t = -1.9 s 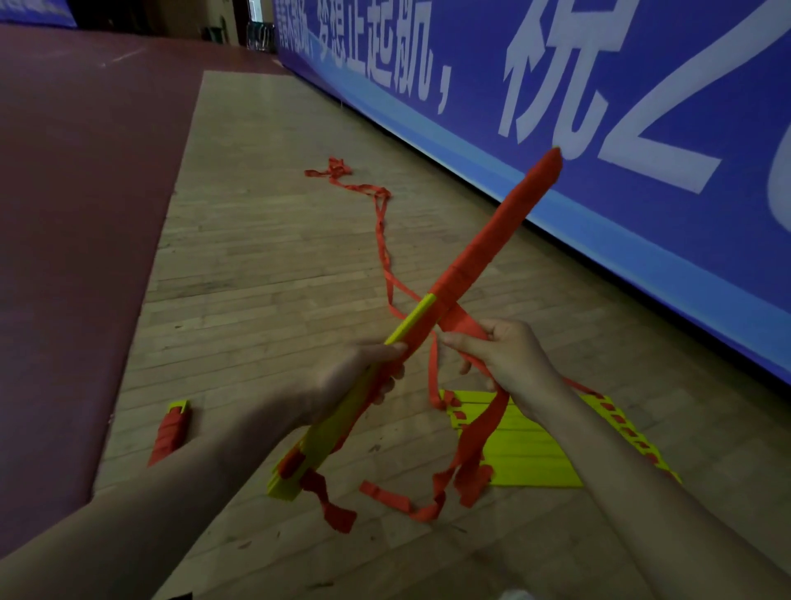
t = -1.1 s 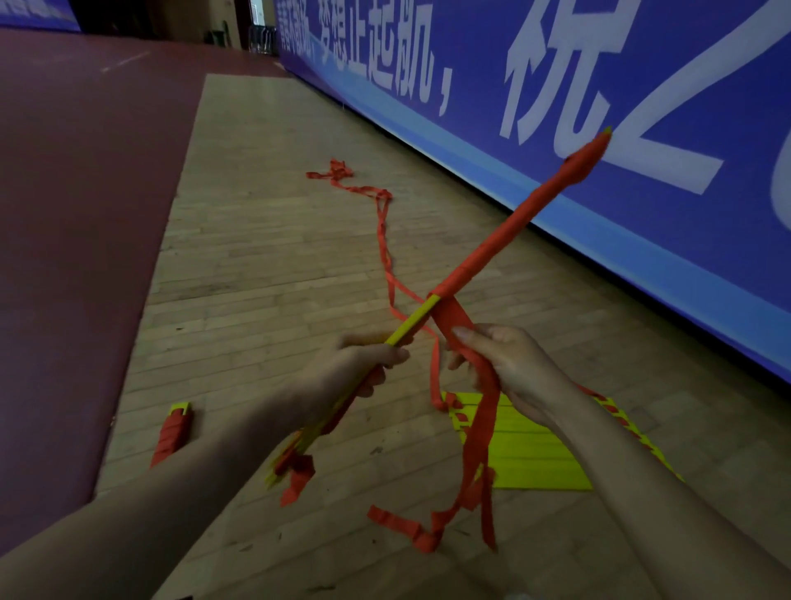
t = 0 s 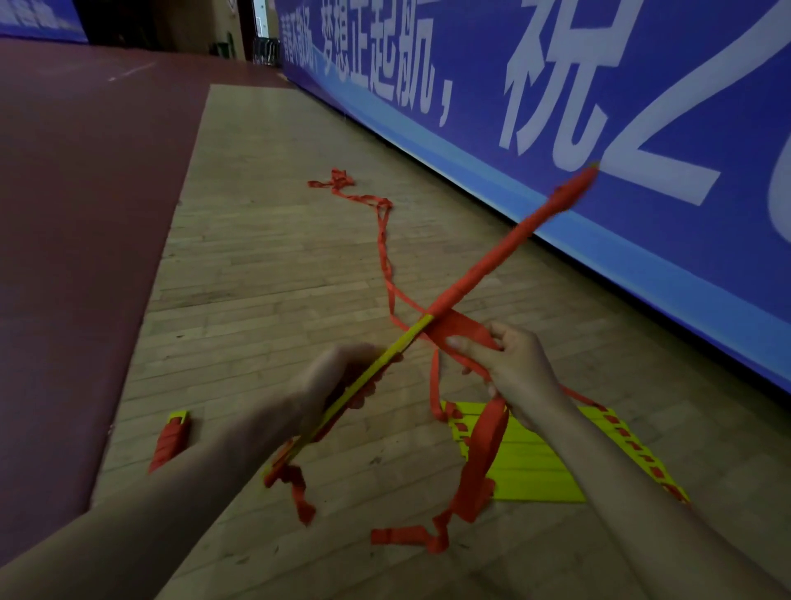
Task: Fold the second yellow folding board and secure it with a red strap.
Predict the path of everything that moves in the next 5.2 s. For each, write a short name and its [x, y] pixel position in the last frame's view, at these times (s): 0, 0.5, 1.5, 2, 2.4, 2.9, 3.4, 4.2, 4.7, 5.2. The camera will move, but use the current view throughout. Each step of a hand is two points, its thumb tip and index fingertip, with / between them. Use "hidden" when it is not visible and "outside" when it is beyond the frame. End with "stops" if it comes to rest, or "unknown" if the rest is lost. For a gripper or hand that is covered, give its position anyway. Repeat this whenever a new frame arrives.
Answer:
yellow folding board with red strap: [438, 310] [451, 321] [457, 342] [468, 302] [459, 308] [453, 294] [446, 314] [467, 307] [454, 302] [451, 307]
left hand: [381, 349]/[400, 367] [416, 360]/[404, 373] [420, 381]/[406, 353] [424, 366]/[424, 398] [412, 366]/[408, 376] [415, 369]/[408, 367] [420, 372]/[409, 368] [432, 361]/[417, 368] [411, 380]/[423, 385] [411, 370]/[414, 372]
right hand: [449, 338]/[463, 342] [440, 336]/[454, 353] [433, 318]/[436, 357] [454, 306]/[454, 318] [464, 323]/[438, 337] [442, 350]/[449, 351] [428, 332]/[453, 354] [433, 315]/[435, 337] [437, 325]/[434, 328] [441, 328]/[434, 331]

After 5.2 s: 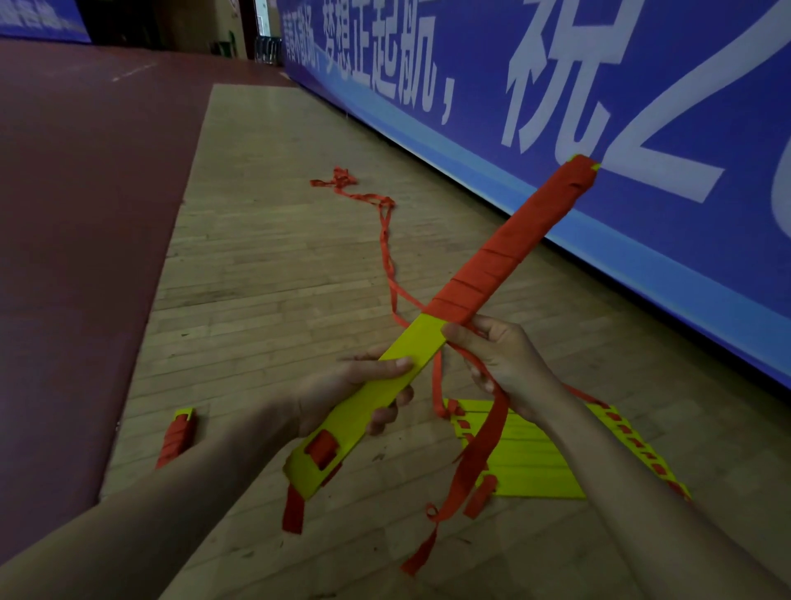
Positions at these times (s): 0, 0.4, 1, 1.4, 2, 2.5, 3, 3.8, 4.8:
yellow folding board with red strap: [452, 306] [429, 280] [444, 309] [445, 278] [456, 285] [455, 297] [460, 303] [460, 282] [448, 259]
left hand: [413, 367]/[417, 368] [383, 326]/[409, 354] [421, 356]/[410, 354] [430, 369]/[431, 370] [414, 343]/[422, 366] [420, 367]/[412, 351] [420, 377]/[394, 363] [427, 351]/[423, 352] [396, 352]/[402, 342]
right hand: [443, 326]/[436, 329] [442, 339]/[451, 350] [420, 320]/[437, 363] [429, 315]/[427, 333] [422, 342]/[432, 354] [416, 326]/[434, 359] [405, 321]/[412, 345] [421, 328]/[418, 333] [432, 332]/[431, 328]

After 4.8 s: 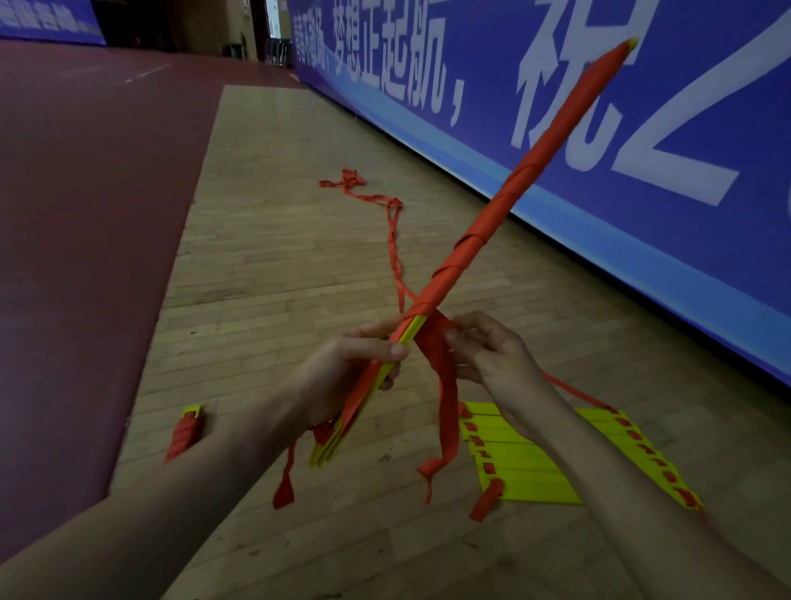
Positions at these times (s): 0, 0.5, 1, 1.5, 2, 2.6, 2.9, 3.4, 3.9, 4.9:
yellow folding board with red strap: [460, 260] [461, 265] [462, 263] [483, 304] [492, 290] [493, 295] [484, 295] [463, 278] [446, 268] [475, 274]
left hand: [406, 353]/[411, 342] [409, 359]/[413, 345] [410, 355]/[435, 333] [437, 386]/[420, 338] [439, 374]/[425, 333] [436, 367]/[429, 329] [430, 367]/[421, 328] [409, 360]/[406, 329] [407, 337]/[416, 322] [418, 360]/[425, 331]
right hand: [443, 333]/[442, 329] [450, 333]/[445, 331] [429, 350]/[450, 350] [441, 366]/[431, 357] [439, 354]/[429, 348] [434, 320]/[427, 327] [426, 335]/[421, 338] [444, 324]/[435, 329] [450, 327]/[446, 318] [435, 358]/[434, 349]

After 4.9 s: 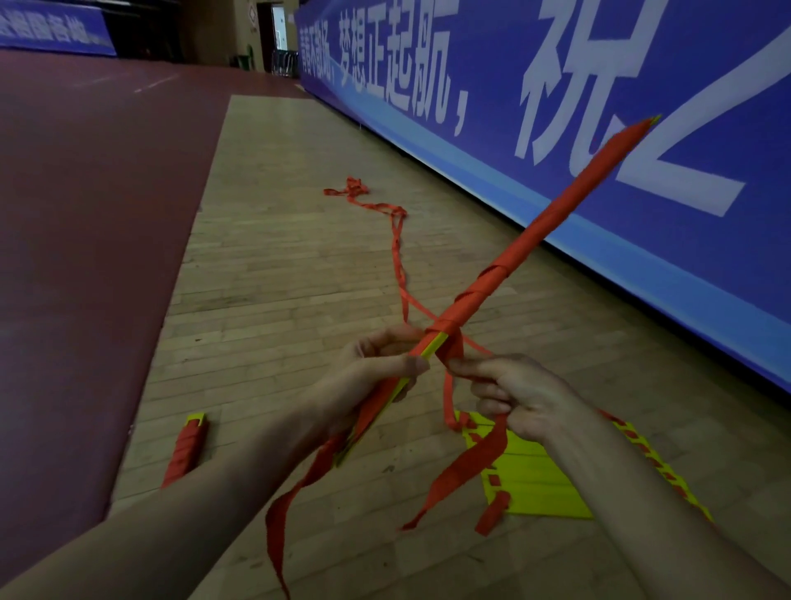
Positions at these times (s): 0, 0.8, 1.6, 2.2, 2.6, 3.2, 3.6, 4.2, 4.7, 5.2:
yellow folding board with red strap: [484, 286] [509, 321] [456, 305] [501, 298] [519, 318] [503, 308] [475, 309] [491, 302] [465, 293] [467, 316]
left hand: [427, 372]/[434, 343] [426, 377]/[434, 318] [429, 391]/[424, 372] [460, 395]/[443, 358] [412, 401]/[384, 373] [416, 386]/[434, 406] [432, 401]/[440, 393] [419, 409]/[441, 391] [426, 391]/[433, 367] [415, 381]/[411, 364]
right hand: [444, 370]/[442, 361] [446, 329]/[435, 346] [444, 350]/[438, 369] [455, 337]/[462, 356] [474, 347]/[480, 360] [462, 345]/[471, 362] [437, 352]/[436, 370] [458, 375]/[443, 373] [455, 357]/[458, 367] [413, 345]/[412, 384]

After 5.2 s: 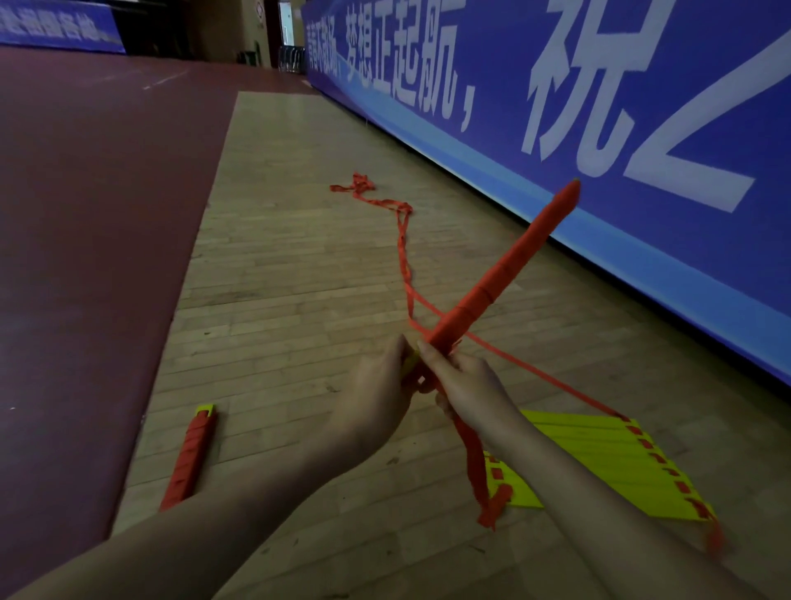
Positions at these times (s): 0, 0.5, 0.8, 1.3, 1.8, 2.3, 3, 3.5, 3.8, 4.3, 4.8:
yellow folding board with red strap: [470, 309] [522, 294] [517, 279] [498, 274] [519, 276] [489, 286] [517, 304] [567, 309] [531, 300] [484, 309] [534, 309]
left hand: [418, 372]/[414, 356] [425, 370]/[419, 357] [419, 381]/[434, 362] [423, 353]/[426, 322] [442, 384]/[452, 384] [453, 369]/[448, 364] [414, 382]/[420, 331] [440, 351]/[441, 344] [436, 375]/[464, 386] [438, 391]/[441, 366] [447, 379]/[435, 352]
right hand: [416, 336]/[416, 375] [448, 340]/[447, 351] [445, 339]/[437, 351] [448, 333]/[441, 351] [452, 328]/[471, 354] [455, 333]/[461, 371] [440, 320]/[441, 360] [451, 332]/[462, 349] [446, 337]/[454, 354] [462, 328]/[468, 361] [440, 342]/[463, 369]

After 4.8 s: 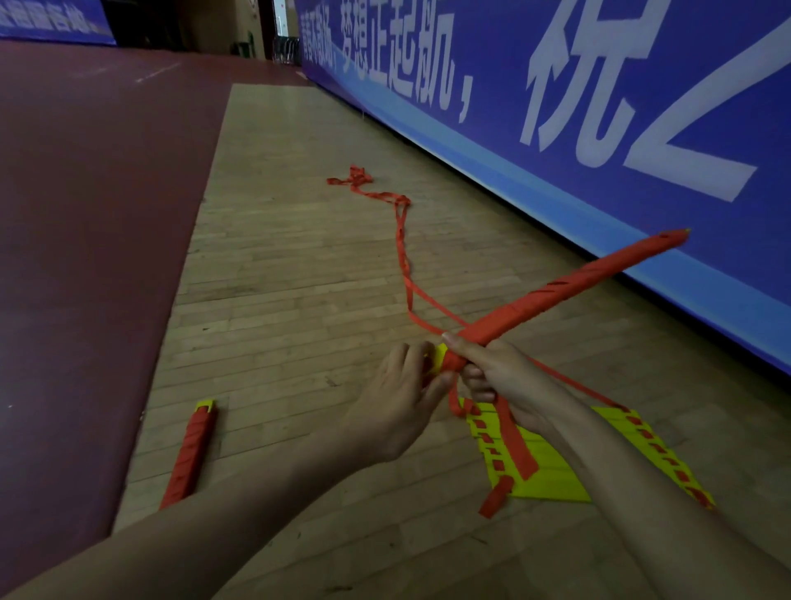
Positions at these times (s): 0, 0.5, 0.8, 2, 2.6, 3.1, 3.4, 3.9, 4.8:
yellow folding board with red strap: [538, 301] [510, 280] [481, 276] [518, 266] [521, 333] [469, 302] [400, 331] [369, 378] [234, 452]
left hand: [449, 372]/[437, 344] [441, 363]/[452, 354] [434, 358]/[442, 345] [425, 364]/[426, 349] [407, 386]/[425, 360] [403, 384]/[435, 350] [384, 377]/[427, 329] [380, 380]/[400, 359] [259, 426]/[260, 408]
right hand: [443, 334]/[466, 361] [442, 337]/[458, 362] [445, 343]/[445, 365] [433, 334]/[437, 358] [438, 351]/[433, 361] [447, 361]/[448, 362] [437, 401]/[440, 408] [472, 310]/[423, 342] [288, 361]/[287, 351]

